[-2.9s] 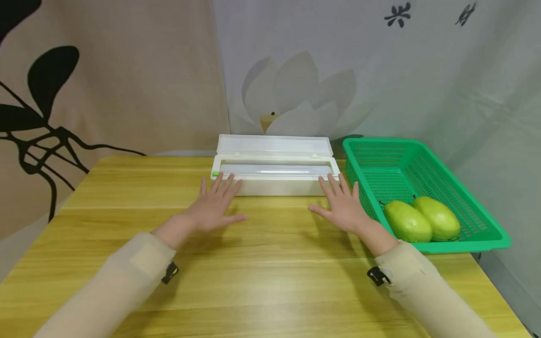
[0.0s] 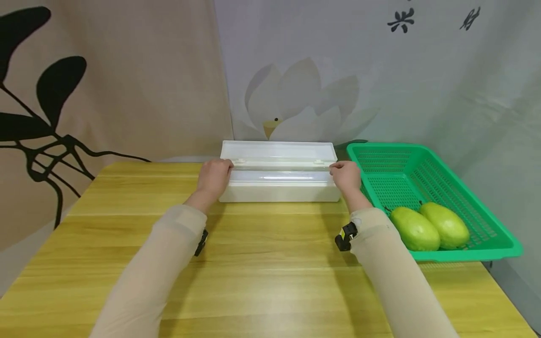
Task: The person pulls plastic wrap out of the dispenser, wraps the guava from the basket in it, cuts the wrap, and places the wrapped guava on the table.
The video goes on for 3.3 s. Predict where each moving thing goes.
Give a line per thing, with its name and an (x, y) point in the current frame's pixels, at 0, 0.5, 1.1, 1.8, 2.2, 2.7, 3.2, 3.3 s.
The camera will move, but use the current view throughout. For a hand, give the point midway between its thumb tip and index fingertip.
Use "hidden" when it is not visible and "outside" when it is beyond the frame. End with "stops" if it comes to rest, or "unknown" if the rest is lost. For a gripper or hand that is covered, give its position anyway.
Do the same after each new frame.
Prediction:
clear plastic wrap: (281, 174) (280, 173) (280, 172) (283, 167) (284, 165) (285, 161) (285, 155) (286, 153)
left hand: (226, 169) (225, 167) (226, 162) (226, 151) (224, 147) (222, 141) (220, 128) (219, 124)
right hand: (327, 167) (325, 168) (326, 165) (331, 155) (336, 150) (342, 143) (348, 126) (349, 121)

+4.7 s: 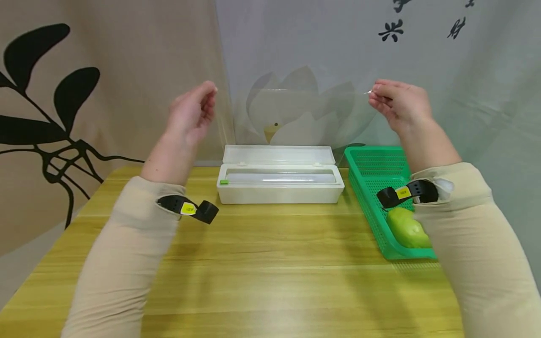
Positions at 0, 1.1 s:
left hand: (210, 87) (215, 108)

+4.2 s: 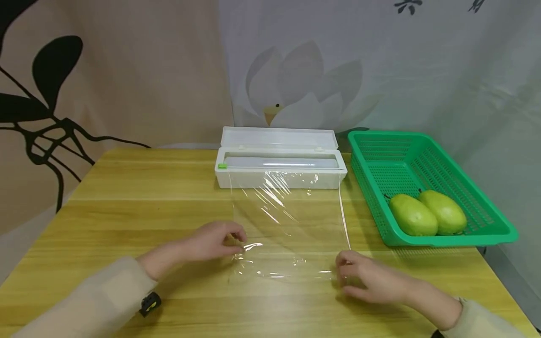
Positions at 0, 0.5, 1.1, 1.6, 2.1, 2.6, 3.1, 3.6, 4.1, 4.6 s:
green guava with stem: (413, 216) (413, 216) (413, 216) (413, 216) (413, 216) (413, 216) (407, 213) (406, 211) (412, 198) (415, 189)
right hand: (335, 286) (334, 246) (336, 261) (340, 264) (367, 224) (409, 195) (399, 207) (395, 204) (410, 189) (413, 178)

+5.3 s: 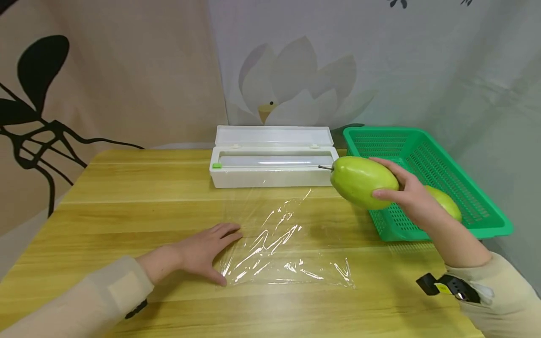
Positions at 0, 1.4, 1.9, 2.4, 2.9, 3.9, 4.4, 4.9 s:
green guava with stem: (364, 183) (281, 233) (281, 238) (281, 240) (282, 238) stops
right hand: (364, 174) (279, 227) (280, 233) (280, 235) (281, 233) (311, 231) (329, 272) (344, 283)

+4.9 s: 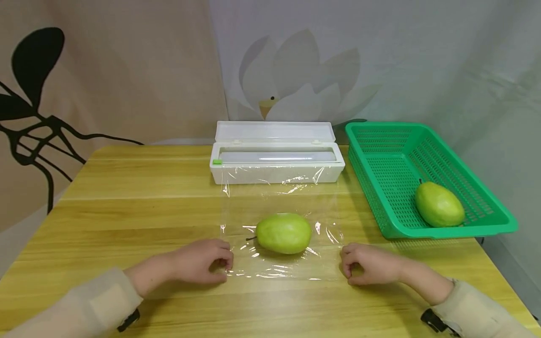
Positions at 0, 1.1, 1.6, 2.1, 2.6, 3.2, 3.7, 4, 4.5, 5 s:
clear plastic wrap: (283, 228) (282, 216) (282, 208) (282, 204) (282, 198) stops
green guava with stem: (283, 233) (284, 227) (284, 224) (285, 218) (286, 206) (285, 204) (285, 205) (285, 204) stops
left hand: (220, 276) (214, 256) (215, 236) (216, 219) (220, 195) (223, 189) (222, 192) (218, 188) (271, 205) (274, 195)
right hand: (345, 281) (354, 262) (353, 248) (350, 226) (342, 197) (339, 191) (326, 190) (294, 207) (292, 205) (289, 200)

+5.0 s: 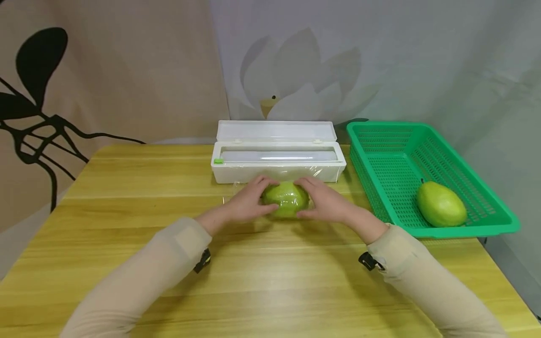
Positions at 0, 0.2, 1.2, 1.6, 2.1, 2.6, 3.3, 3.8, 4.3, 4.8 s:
green guava with stem: (286, 200) (285, 198) (284, 190) stops
left hand: (274, 195) (275, 194) (269, 190) stops
right hand: (289, 199) (290, 200) (290, 191) (290, 191) (291, 186) (298, 188) (294, 188) (294, 187) (294, 188) (289, 190)

